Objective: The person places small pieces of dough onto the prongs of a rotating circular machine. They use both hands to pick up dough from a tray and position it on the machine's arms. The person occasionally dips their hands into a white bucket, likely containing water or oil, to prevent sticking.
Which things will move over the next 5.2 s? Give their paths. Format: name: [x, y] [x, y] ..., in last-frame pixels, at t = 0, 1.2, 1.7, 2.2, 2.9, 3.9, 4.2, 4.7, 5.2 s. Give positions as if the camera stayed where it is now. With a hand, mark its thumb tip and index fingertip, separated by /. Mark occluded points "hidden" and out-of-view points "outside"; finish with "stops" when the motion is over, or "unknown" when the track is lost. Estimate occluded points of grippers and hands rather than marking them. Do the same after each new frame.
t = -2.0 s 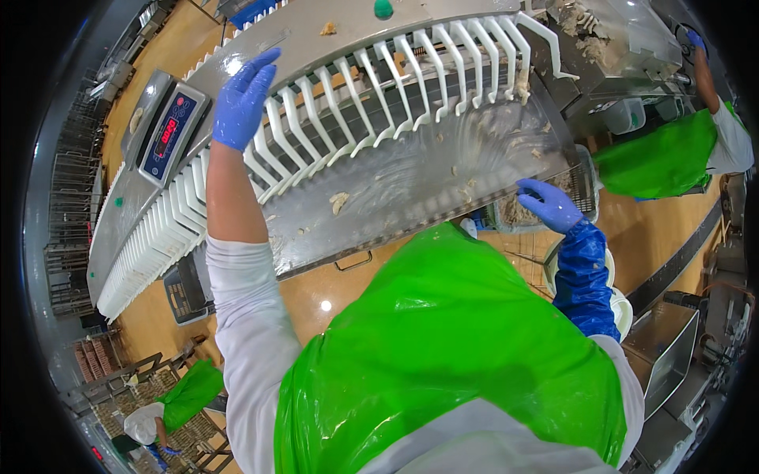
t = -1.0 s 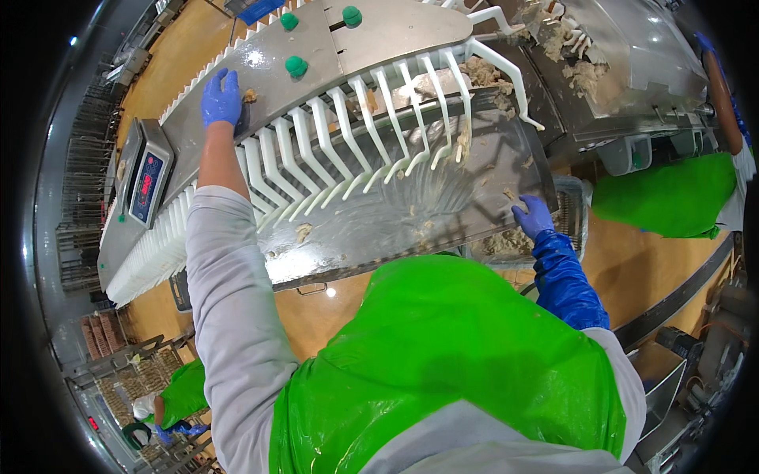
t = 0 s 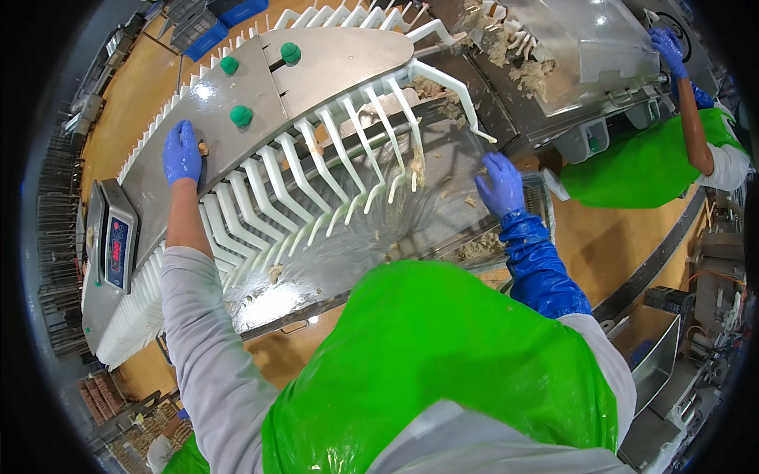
handful of sausage filling scraps: [470, 199] [463, 197] [442, 225] [419, 243] [536, 231] hidden hidden hidden hidden
right hand: [479, 178]/[488, 158] [476, 195]/[493, 181] [444, 222]/[444, 220] [420, 249]/[419, 245] [547, 227]/[539, 223] [509, 156]/[502, 150] [509, 107]/[487, 104] [469, 133]/[466, 142] [505, 77]/[475, 69]

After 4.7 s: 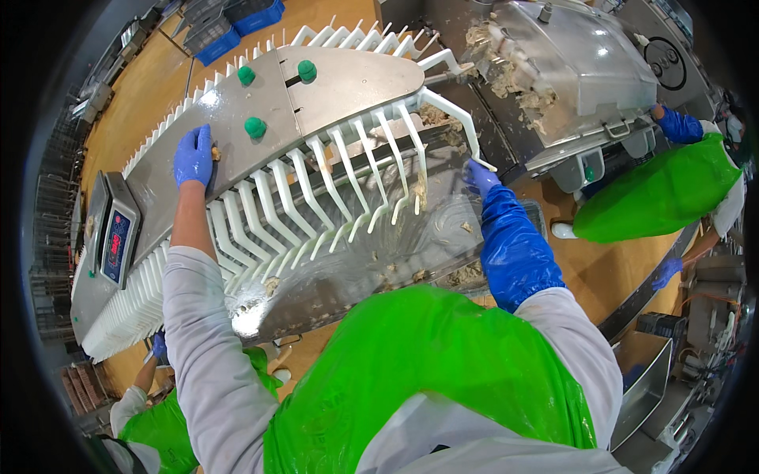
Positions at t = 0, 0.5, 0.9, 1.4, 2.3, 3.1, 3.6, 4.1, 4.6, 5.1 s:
string of pale sausage links: hidden hidden hidden [451, 196] [445, 214] [410, 218] [407, 220] [403, 210] [400, 208] [393, 207]
left hand: [206, 128]/[201, 131] [205, 130]/[201, 132] [200, 135]/[195, 138] [203, 125]/[196, 125] [444, 269]/[442, 266] [406, 270]/[404, 268] [411, 281]/[409, 274] [395, 271]/[388, 267] [413, 278]/[407, 277] [391, 276]/[384, 280]
right hand: [466, 159]/[463, 168] [503, 107]/[475, 97] [400, 185]/[396, 188] [426, 265]/[426, 253] [476, 229]/[466, 200] [427, 246]/[415, 234] [425, 263]/[417, 259] [423, 243]/[416, 234] [425, 266]/[409, 257] [415, 247]/[422, 246]

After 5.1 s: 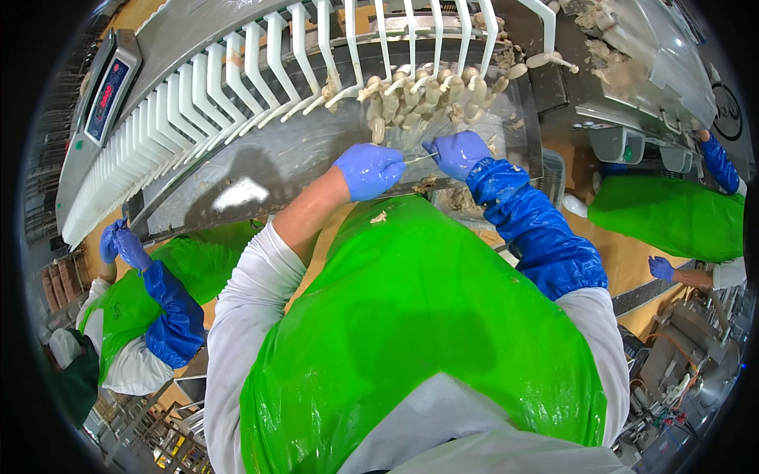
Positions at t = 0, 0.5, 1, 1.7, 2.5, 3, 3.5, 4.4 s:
string of pale sausage links: [421, 100] [415, 96] [403, 100] [357, 106] [371, 105] [356, 107] [383, 102] [383, 102]
ragged strip of sausage filling: [331, 89] [331, 89] [331, 89] [331, 89] [331, 89] [331, 89] [290, 101] [230, 158]
left hand: [401, 167]/[391, 171] [371, 165]/[366, 178] [361, 163]/[359, 161] [287, 150]/[314, 147] [324, 188]/[326, 170] [312, 186]/[316, 169] [277, 119]/[284, 112] [223, 167]/[220, 151]
right hand: [432, 150]/[440, 152] [489, 131]/[494, 130] [401, 141]/[393, 141] [370, 138]/[365, 120] [332, 172]/[327, 168] [317, 155]/[306, 149] [367, 160]/[363, 146] [344, 183]/[346, 176]

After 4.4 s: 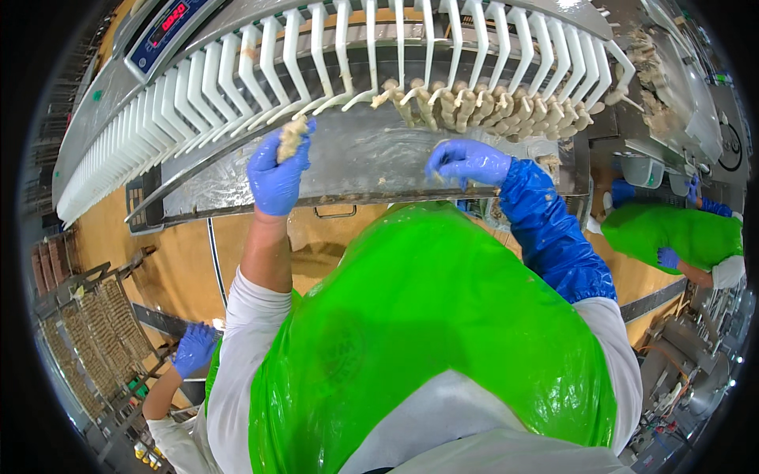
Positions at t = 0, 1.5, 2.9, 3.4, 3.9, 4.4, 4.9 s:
string of pale sausage links: [486, 111] [477, 109] [528, 125] [550, 126] [525, 119] [530, 121] [521, 117]
left hand: [310, 144]/[306, 125] [398, 159]/[386, 126] [563, 174]/[556, 184] [560, 141]/[567, 116] [561, 170]/[547, 170] [559, 175]/[548, 161] [549, 182]/[540, 170]
right hand: [448, 183]/[445, 177] [554, 129]/[555, 123] [567, 171]/[563, 169] [570, 147]/[567, 140] [561, 155]/[549, 149] [569, 174]/[555, 171] [546, 168]/[540, 156]

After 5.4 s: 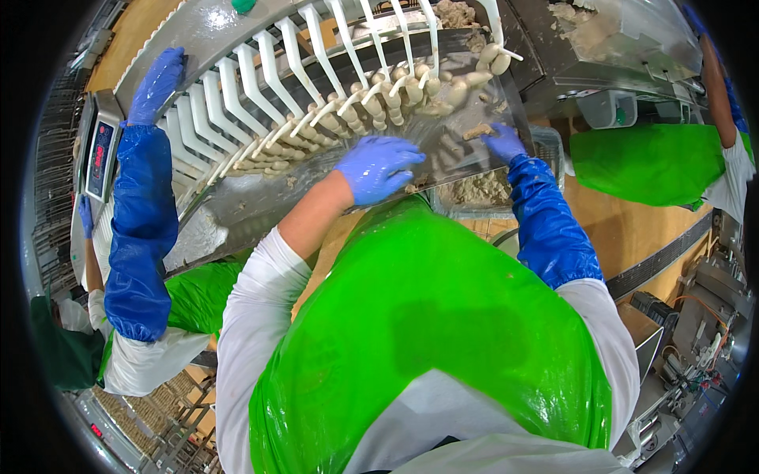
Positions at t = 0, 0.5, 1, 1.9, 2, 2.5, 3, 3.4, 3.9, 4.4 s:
pile of sausage filling scraps: hidden [396, 176] [396, 174] [400, 181] [400, 181] [400, 181] [385, 185] [395, 180] [537, 172] hidden
left hand: [404, 174]/[415, 155] [332, 199]/[331, 193] [344, 197]/[344, 190] [302, 207]/[288, 204] [298, 206]/[287, 206] [302, 201]/[284, 197] [344, 185]/[331, 172] [391, 188]/[378, 172] [525, 171]/[529, 157] [375, 169]/[371, 157]
right hand: [479, 137]/[487, 128] [415, 176]/[419, 158] [414, 179]/[406, 159] [471, 75]/[481, 73] [477, 81]/[487, 80] [436, 101]/[441, 102] [393, 171]/[393, 168] [403, 167]/[404, 159] [549, 164]/[541, 163] [543, 199]/[540, 196]

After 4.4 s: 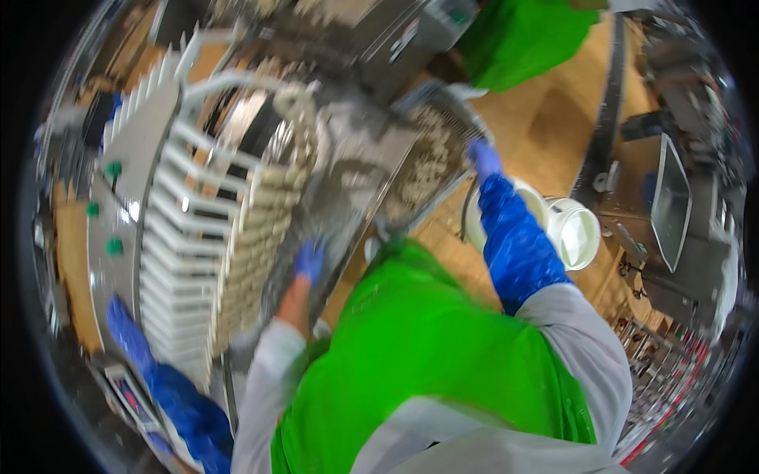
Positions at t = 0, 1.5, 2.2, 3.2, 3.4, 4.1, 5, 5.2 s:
left hand: [321, 247]/[312, 239] [433, 235]/[428, 230] [494, 206]/[485, 201] [507, 236]/[513, 220] [471, 253]/[476, 235] [303, 366]/[300, 359] [325, 374]/[326, 370] [316, 372]/[314, 367]
right hand: [469, 143]/[464, 143] [484, 202]/[484, 199] [487, 209]/[487, 207] [498, 221]/[497, 218] [492, 231]/[493, 217] [418, 230]/[416, 213] [360, 53]/[346, 52] [317, 54]/[311, 48]

